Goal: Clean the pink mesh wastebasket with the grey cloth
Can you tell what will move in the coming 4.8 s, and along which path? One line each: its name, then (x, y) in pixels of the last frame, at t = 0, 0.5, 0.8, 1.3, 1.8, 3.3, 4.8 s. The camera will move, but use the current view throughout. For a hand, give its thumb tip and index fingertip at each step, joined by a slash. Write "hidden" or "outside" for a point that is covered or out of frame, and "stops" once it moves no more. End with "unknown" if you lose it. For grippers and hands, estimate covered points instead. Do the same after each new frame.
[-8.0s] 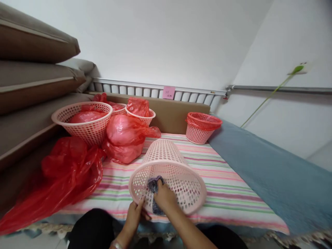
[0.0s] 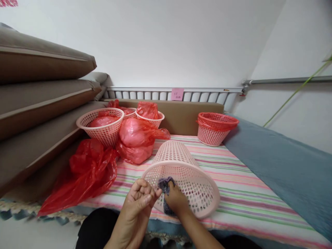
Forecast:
grey cloth: (165, 190) (165, 191) (166, 183) (170, 176) (159, 204) (160, 200) (160, 188)
left hand: (151, 193)/(147, 187) (153, 200)/(150, 198) (157, 196)/(156, 203) (155, 191)/(156, 201) (154, 189)/(156, 203) (153, 191)/(155, 197) (149, 186)/(150, 187)
right hand: (168, 193)/(169, 184) (168, 195)/(169, 185) (168, 184)/(170, 177) (168, 167)/(169, 162) (163, 211)/(161, 198) (163, 207)/(162, 197) (163, 187)/(165, 179)

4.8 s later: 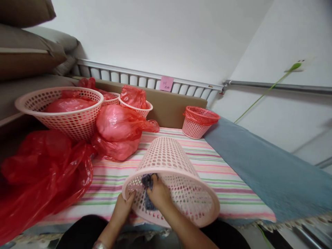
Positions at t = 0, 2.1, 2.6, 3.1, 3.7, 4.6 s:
grey cloth: (148, 187) (153, 190) (153, 190) (154, 190) (148, 184) (148, 205)
right hand: (151, 186)/(153, 176) (157, 192)/(156, 183) (157, 193)/(156, 183) (157, 194)/(156, 183) (151, 188)/(151, 178) (152, 213)/(150, 199)

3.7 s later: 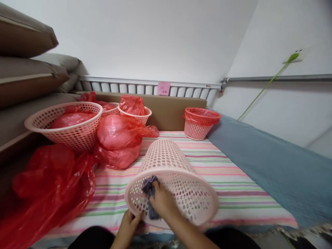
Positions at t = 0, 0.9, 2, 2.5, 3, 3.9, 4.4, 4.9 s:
grey cloth: (150, 192) (152, 214) (152, 195) (155, 188) (158, 186) (159, 188) (160, 184) (153, 212)
left hand: (143, 208)/(142, 215) (145, 209)/(144, 212) (149, 211)/(150, 219) (146, 208)/(147, 220) (145, 206)/(146, 219) (143, 205)/(145, 206) (152, 212)/(153, 222) unknown
right hand: (153, 196)/(153, 185) (156, 223)/(153, 208) (156, 201)/(156, 189) (156, 181)/(157, 172) (158, 176)/(158, 168) (158, 177)/(158, 170) (159, 175)/(160, 167) (158, 219)/(156, 205)

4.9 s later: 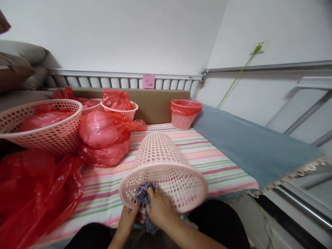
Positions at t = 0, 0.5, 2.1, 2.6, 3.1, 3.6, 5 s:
grey cloth: (145, 200) (146, 170) (149, 170) (145, 201) (148, 172) (148, 173) (145, 187)
right hand: (150, 205)/(148, 193) (145, 160)/(146, 155) (147, 162)/(148, 155) (150, 206)/(147, 194) (146, 158)/(146, 152) (149, 171)/(149, 163) (150, 193)/(148, 182)

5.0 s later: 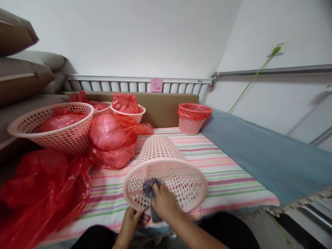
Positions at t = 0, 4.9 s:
pink mesh wastebasket: (164, 174) (167, 192)
grey cloth: (151, 192) (158, 187)
left hand: (146, 205)/(146, 209) (150, 225)/(145, 223)
right hand: (156, 200)/(154, 188) (156, 169)/(153, 164)

